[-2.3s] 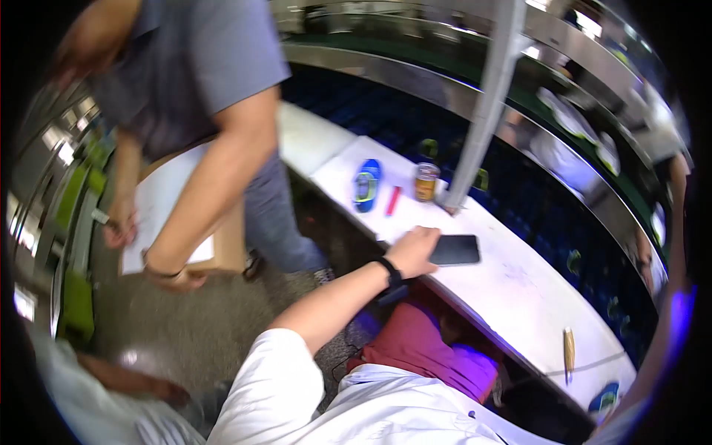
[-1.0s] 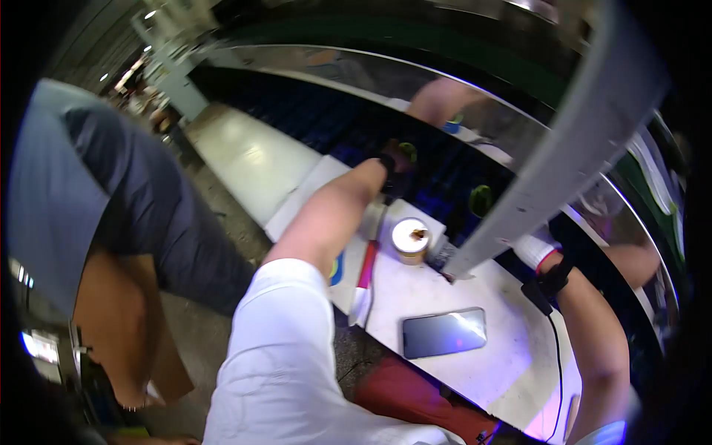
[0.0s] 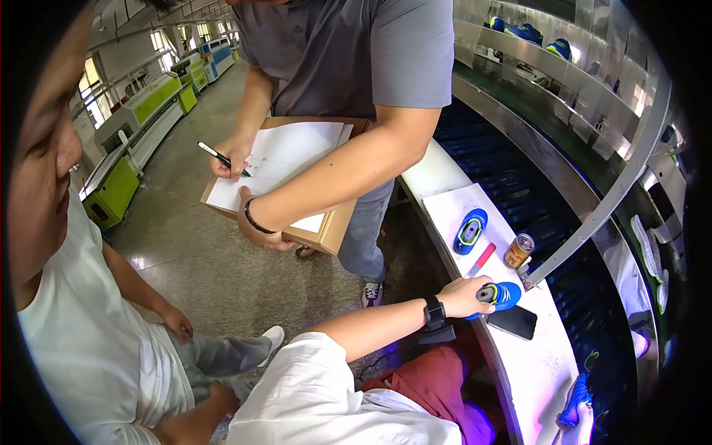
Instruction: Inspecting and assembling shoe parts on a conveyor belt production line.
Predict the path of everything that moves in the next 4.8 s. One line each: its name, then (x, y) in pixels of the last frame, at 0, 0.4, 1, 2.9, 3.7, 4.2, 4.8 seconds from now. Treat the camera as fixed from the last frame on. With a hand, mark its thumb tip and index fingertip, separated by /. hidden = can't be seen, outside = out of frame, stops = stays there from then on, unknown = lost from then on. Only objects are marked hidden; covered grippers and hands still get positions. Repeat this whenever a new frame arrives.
blue shoe upper: (576, 400) (554, 409) (561, 379) (541, 378) (554, 396) (555, 397) (562, 403)
white and lime sole: hidden hidden hidden (544, 436) (540, 436) (523, 427) (532, 429)
left hand: (490, 311)/(490, 285) (496, 307)/(499, 278) (510, 335)/(528, 310) (504, 411)/(515, 411) (544, 408)/(557, 391) (542, 410)/(550, 399) (538, 414)/(542, 411)
right hand: (582, 401)/(582, 392) (562, 412)/(560, 411) (545, 407)/(561, 385) (569, 435)/(571, 428) (545, 435)/(554, 429) (531, 431)/(544, 424) (539, 430)/(547, 418)

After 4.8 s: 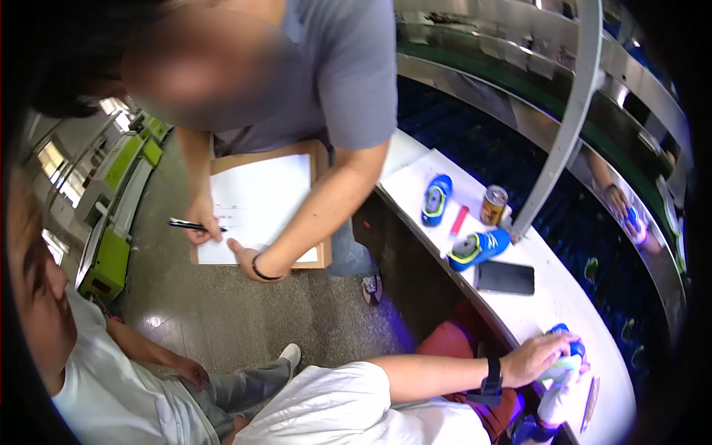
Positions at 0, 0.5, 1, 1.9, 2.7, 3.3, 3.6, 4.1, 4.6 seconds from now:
blue shoe upper: (565, 345) (554, 343) (547, 348) (516, 333) (556, 361) (552, 354) (554, 359) (552, 324) (548, 315)
white and lime sole: (560, 368) (547, 362) (537, 369) (504, 348) (548, 378) (549, 381) (550, 385) (562, 342) (570, 314)
left hand: (556, 354)/(560, 350) (541, 365)/(534, 352) (532, 372)/(525, 354) (502, 352)/(510, 329) (522, 371)/(551, 345) (535, 386)/(539, 367) (538, 394)/(541, 370) (539, 345)/(569, 316) (550, 337)/(544, 314)
right hand: (567, 368)/(571, 352) (547, 367)/(555, 368) (534, 376)/(546, 375) (506, 353)/(528, 349) (529, 382)/(566, 363) (526, 388)/(559, 360) (542, 388)/(560, 375) (577, 343)/(575, 332) (578, 290)/(570, 294)

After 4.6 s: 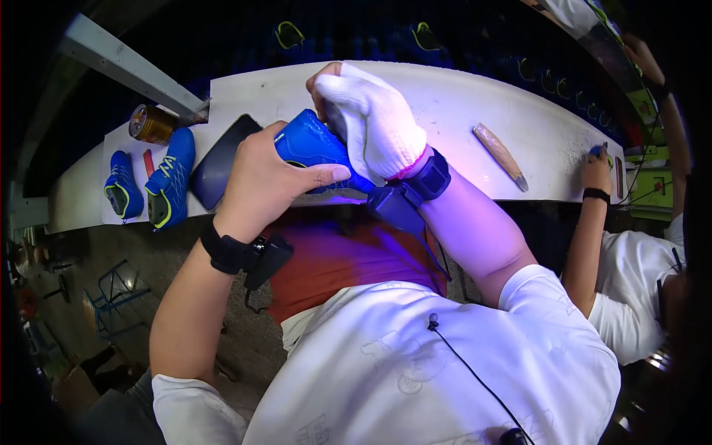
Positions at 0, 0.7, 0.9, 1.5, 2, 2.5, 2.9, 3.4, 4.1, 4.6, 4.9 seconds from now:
blue shoe upper: (317, 150) (384, 220) (336, 206) hidden hidden hidden hidden hidden hidden hidden hidden
white and lime sole: (345, 122) (409, 226) (343, 241) hidden hidden hidden hidden hidden hidden hidden hidden
blue shoe upper: (289, 38) (289, 38) (289, 38) (261, 40) (238, 69) (351, 135) (368, 114) (369, 159) (373, 191) (373, 199) (358, 190)
white and lime sole: hidden hidden hidden hidden hidden hidden (444, 176) (391, 203) (371, 226) (355, 243) (332, 242)
left hand: (344, 174)/(314, 152) (368, 242)/(367, 191) (354, 282)/(336, 194) (277, 36)/(240, 38) (254, 66)/(226, 72) (344, 124)/(347, 138) (379, 128)/(354, 121) (368, 187)/(355, 174) (375, 242)/(342, 221) (352, 246)/(320, 219) (301, 226)/(313, 210)
right hand: (323, 86)/(319, 100) (420, 233)/(368, 163) (360, 233)/(363, 156) unknown

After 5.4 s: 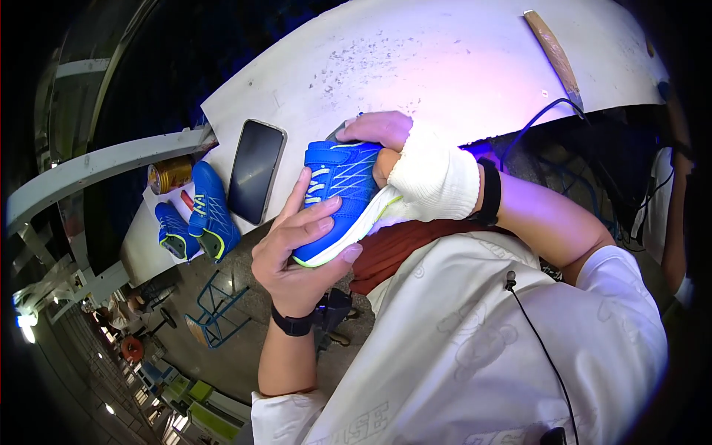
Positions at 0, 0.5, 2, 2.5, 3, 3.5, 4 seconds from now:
blue shoe upper: (337, 195) (339, 189) (342, 159) (323, 138) (367, 88) (377, 153) hidden
white and lime sole: (356, 228) (367, 218) (419, 142) (346, 106) (385, 59) (402, 187) hidden
left hand: (360, 242)/(326, 218) (359, 220)/(305, 173) (393, 194)/(361, 124) (365, 163)/(326, 133) (411, 104)/(336, 95) (412, 225)/(386, 155) (375, 257)/(301, 207)
right hand: (370, 219)/(376, 174) (365, 208)/(381, 189) (476, 74)/(447, 93) (320, 26)/(321, 43) (337, 3)/(339, 47) (422, 221)/(388, 112) unknown

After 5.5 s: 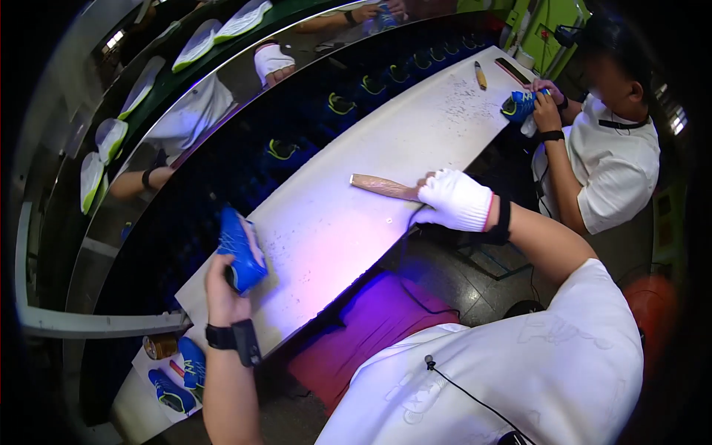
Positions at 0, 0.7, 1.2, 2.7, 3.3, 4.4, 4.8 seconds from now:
blue shoe upper: (240, 249) (270, 285) (280, 292) (296, 335) (300, 317) (291, 328) (322, 301)
white and lime sole: (91, 181) (84, 187) (134, 108) (335, 334) (322, 339) (312, 355) (357, 316)
left hand: (230, 255)/(236, 245) (299, 289)/(265, 270) (295, 302)/(270, 276) (334, 344)/(312, 348) (293, 355)/(296, 339) (309, 361)/(272, 330) (356, 326)/(335, 313)
right hand: (423, 220)/(417, 200) (93, 213)/(89, 183) (153, 108)/(154, 93) (340, 342)/(347, 320) (335, 351)/(340, 327) (321, 340)/(321, 322) (366, 342)/(343, 303)

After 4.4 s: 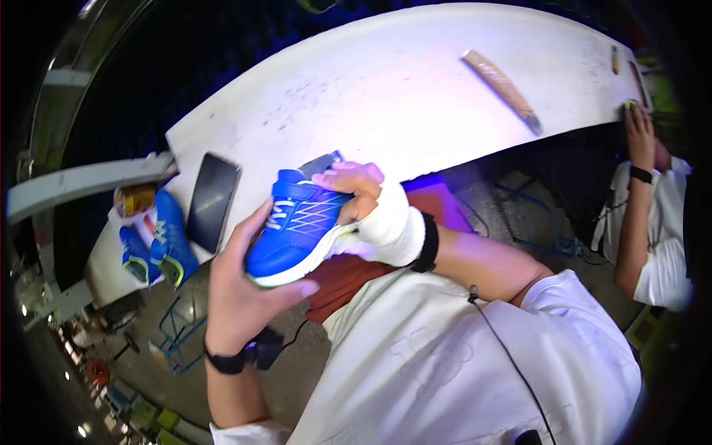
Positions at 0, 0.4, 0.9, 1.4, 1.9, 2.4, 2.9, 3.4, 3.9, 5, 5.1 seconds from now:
blue shoe upper: (171, 238) (171, 238) (171, 238) (171, 238) (171, 238) (171, 238) (171, 238) (171, 238) (171, 236) (326, 140) (318, 151)
blue shoe upper: (298, 222) (385, 190) (377, 181) (296, 182) (305, 151) (353, 119) (360, 200) hidden hidden hidden hidden
white and lime sole: (311, 259) (400, 232) (415, 233) (369, 166) (357, 116) (367, 98) (384, 221) hidden hidden hidden hidden
left hand: (303, 265)/(267, 206) (383, 238)/(366, 212) (410, 233)/(375, 217) (343, 217)/(319, 131) (329, 186)/(306, 145) (388, 144)/(320, 117) (370, 246)/(366, 174) (266, 285)/(183, 245) (192, 260)/(158, 252) (334, 190)/(288, 141) (324, 200)/(280, 152)
right hand: (329, 238)/(340, 215) (397, 277)/(393, 211) (393, 265)/(405, 222) (433, 109)/(405, 108) (346, 49)/(332, 67) (338, 57)/(333, 80) (395, 241)/(369, 146) unknown

